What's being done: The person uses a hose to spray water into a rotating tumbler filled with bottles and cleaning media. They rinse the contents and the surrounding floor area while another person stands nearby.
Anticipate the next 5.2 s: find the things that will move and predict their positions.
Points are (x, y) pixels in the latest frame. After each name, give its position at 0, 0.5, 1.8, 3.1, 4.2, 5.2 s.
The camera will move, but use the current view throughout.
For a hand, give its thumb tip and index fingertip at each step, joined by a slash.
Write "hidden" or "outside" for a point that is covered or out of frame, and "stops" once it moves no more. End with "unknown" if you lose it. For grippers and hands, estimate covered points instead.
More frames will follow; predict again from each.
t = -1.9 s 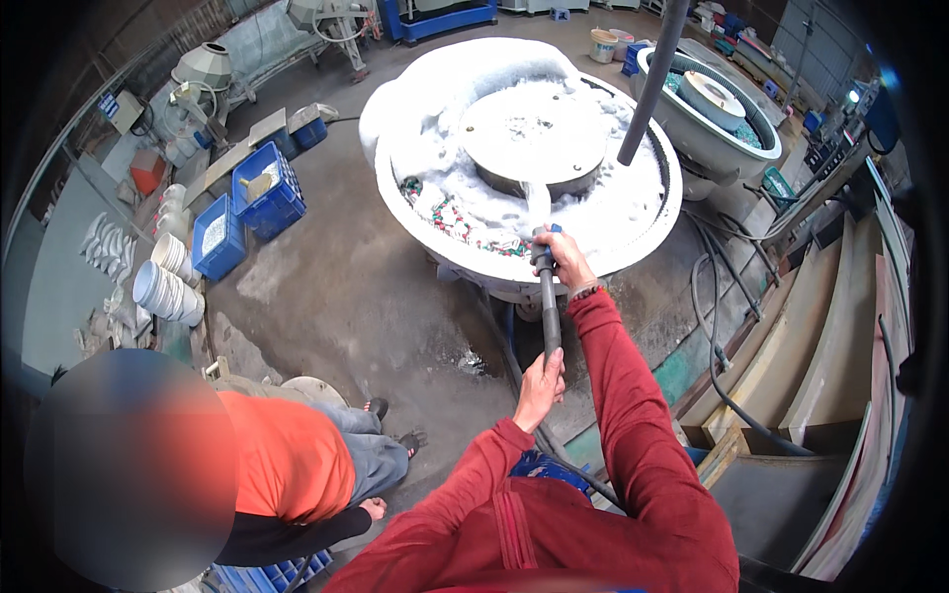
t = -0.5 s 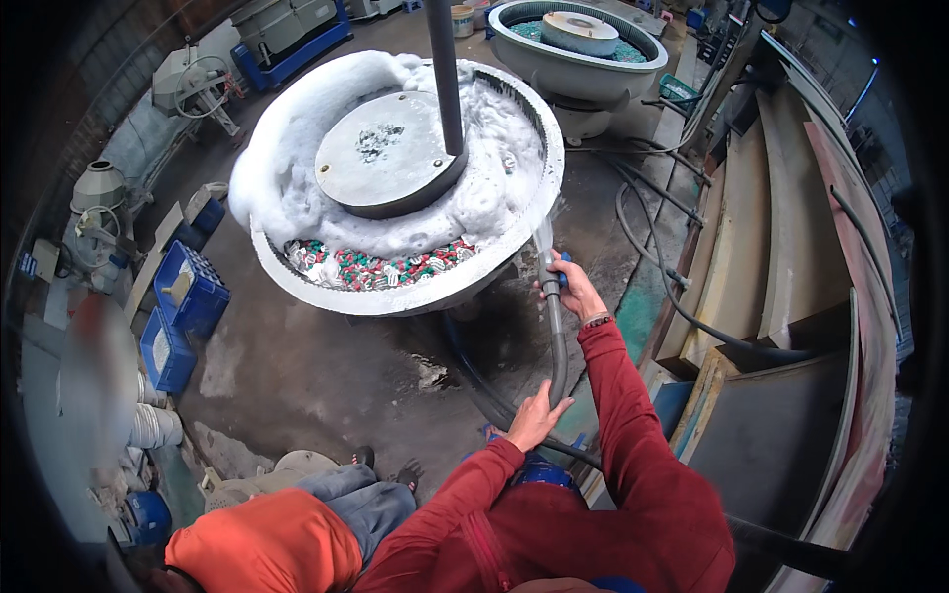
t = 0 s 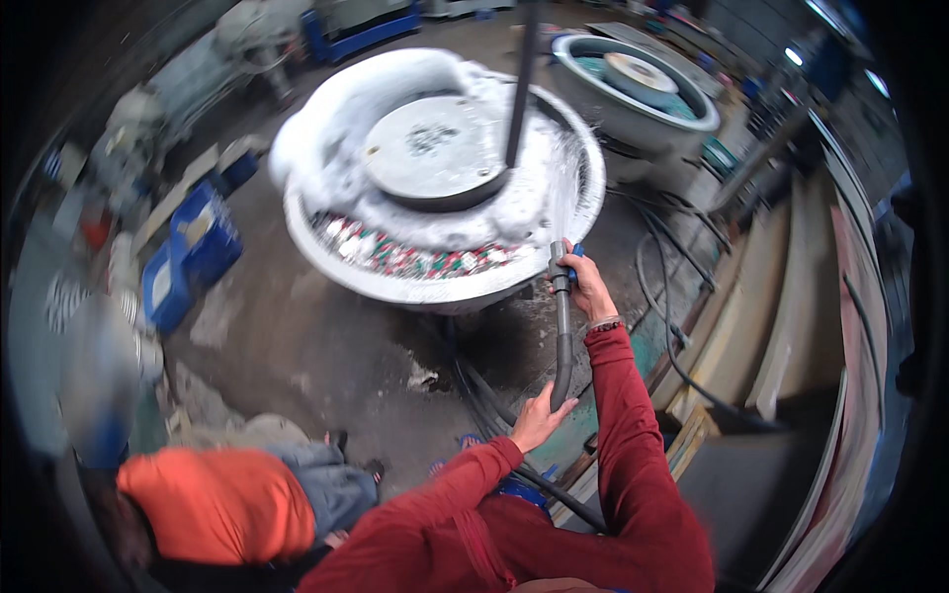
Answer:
grey water hose with blue-handled valve: (564, 314) (446, 317) (343, 269) (359, 242) (373, 219) (423, 222)
left hand: (573, 401)/(557, 390) (490, 378)/(483, 385) (374, 318)/(371, 314) (383, 303)/(369, 285) (389, 298)/(374, 272) (452, 310)/(447, 289)
right hand: (559, 261)/(560, 241) (421, 269)/(420, 266) (325, 233)/(326, 231) (347, 196)/(348, 198) (365, 169)/(368, 171) (409, 170)/(410, 171)

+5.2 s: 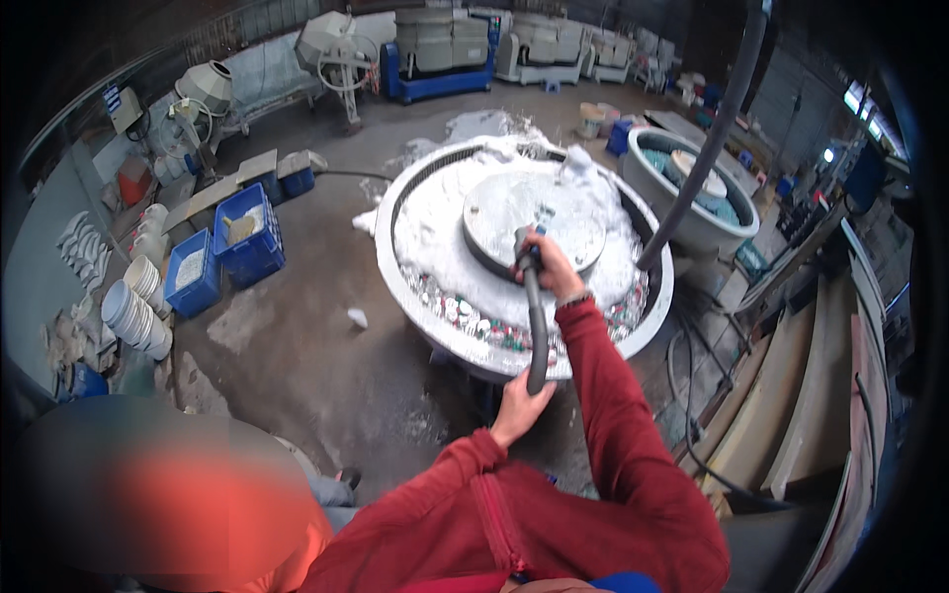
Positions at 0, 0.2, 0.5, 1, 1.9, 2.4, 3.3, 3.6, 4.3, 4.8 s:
grey water hose with blue-handled valve: (534, 296) (522, 294) (539, 292) (586, 336) (624, 366) (627, 408) (584, 359) (581, 365) (549, 362) (498, 337)
left hand: (551, 384)/(548, 364) (541, 379)/(539, 360) (544, 380)/(544, 357) (582, 413)/(574, 374) (625, 437)/(616, 408) (621, 478)/(614, 449) (590, 437)/(576, 411) (580, 433)/(569, 414) (554, 418)/(548, 399) (508, 396)/(494, 374)
right hand: (524, 242)/(521, 242) (512, 238)/(512, 232) (537, 239)/(538, 230) (595, 286)/(592, 270) (632, 320)/(629, 297) (637, 367)/(633, 349) (585, 311)/(587, 289) (588, 313)/(594, 287) (548, 307)/(549, 304) (489, 287)/(490, 283)

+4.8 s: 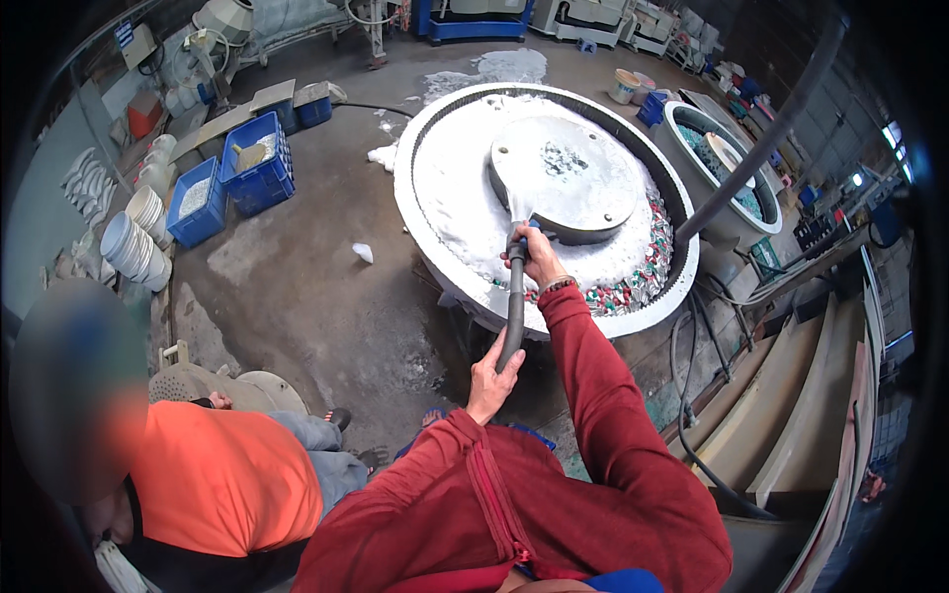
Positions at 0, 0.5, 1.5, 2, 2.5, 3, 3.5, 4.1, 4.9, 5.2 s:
grey water hose with blue-handled valve: (516, 288) (531, 322) (461, 255) (554, 337) (531, 318) (523, 316) (505, 299) (476, 321) (504, 375) (504, 374)
left hand: (522, 352)/(508, 326) (522, 387)/(510, 347) (468, 335)/(448, 296) (518, 397)/(524, 353) (502, 386)/(500, 346) (503, 381)/(496, 339) (496, 378)/(492, 352) (481, 401)/(475, 395) (494, 457)/(493, 451) (497, 458)/(495, 453)
right hand: (512, 233)/(513, 229) (544, 273)/(539, 275) (462, 194)/(461, 199) (581, 290)/(575, 293) (562, 290)/(567, 267) (539, 257)/(554, 261) (642, 297)/(644, 282) (573, 482)/(583, 472) (579, 495)/(582, 482) (580, 487)/(583, 474)

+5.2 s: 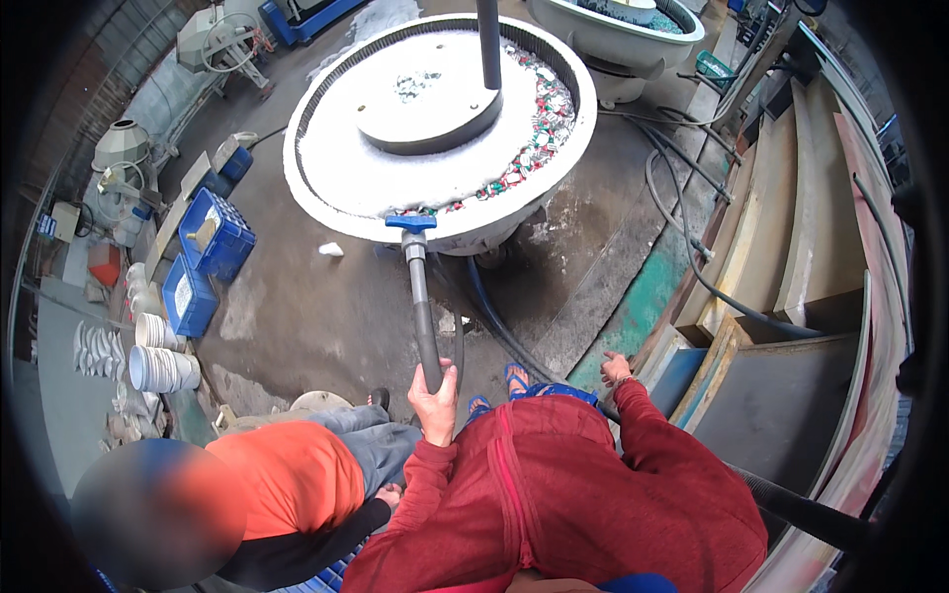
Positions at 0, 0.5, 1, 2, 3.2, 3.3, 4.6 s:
grey water hose with blue-handled valve: (420, 292) (414, 295) (423, 291) (415, 290) (423, 285) (422, 288) (381, 306)
left hand: (451, 368)/(446, 364) (444, 367)/(438, 364) (450, 366)/(445, 362) (448, 360)/(444, 355) (456, 352)/(449, 346) (455, 354)/(449, 348) (390, 374)/(392, 356)
right hand: (604, 366)/(604, 351) (602, 370)/(601, 360) (602, 371)/(601, 361) (609, 371)/(608, 362) (614, 373)/(611, 362) (613, 373)/(611, 362) (542, 371)/(541, 362)

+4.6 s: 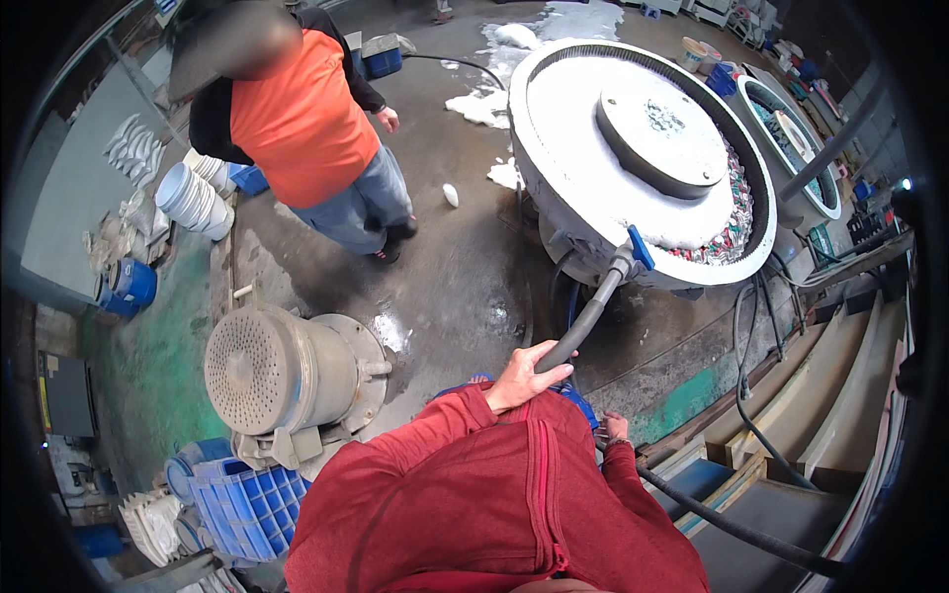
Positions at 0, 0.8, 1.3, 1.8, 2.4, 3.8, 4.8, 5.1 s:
grey water hose with blue-handled valve: (599, 298) (665, 301) (685, 302) (689, 293) (686, 295) (638, 297) (653, 304) (651, 302)
left hand: (570, 368)/(573, 351) (647, 381)/(648, 361) (679, 380)/(677, 362) (678, 369)/(679, 350) (674, 372)/(674, 354) (634, 375)/(632, 360) (644, 383)/(644, 367) (644, 380)/(644, 366)
right hand: (604, 420)/(604, 411) (649, 432)/(659, 416) (664, 431)/(661, 423) (659, 440)/(657, 437) (664, 428)/(659, 419) (656, 438)/(651, 429) stops

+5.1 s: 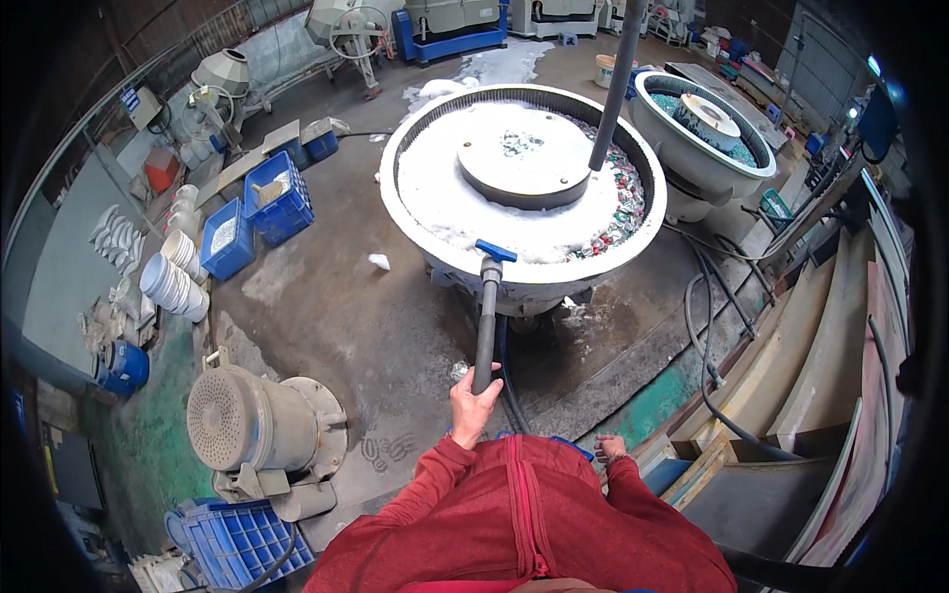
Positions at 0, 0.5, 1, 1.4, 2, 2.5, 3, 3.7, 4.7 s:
grey water hose with blue-handled valve: (488, 308) (484, 311) (485, 320) (511, 313) (477, 313) (535, 350) (497, 333) (492, 299) (502, 336)
left hand: (499, 381)/(497, 368) (497, 380)/(495, 369) (494, 390)/(492, 378) (505, 384)/(504, 370) (484, 388)/(481, 371) (514, 423)/(513, 396) (499, 388)/(500, 367) (503, 374)/(504, 353) (508, 405)/(506, 392)
right hand: (601, 443)/(595, 435) (599, 447)/(594, 440) (598, 448)/(592, 441) (590, 463)/(586, 454) (579, 391)/(580, 395) (570, 276)/(541, 290) (520, 238)/(508, 253) (489, 242)/(492, 243) (498, 278)/(500, 279)

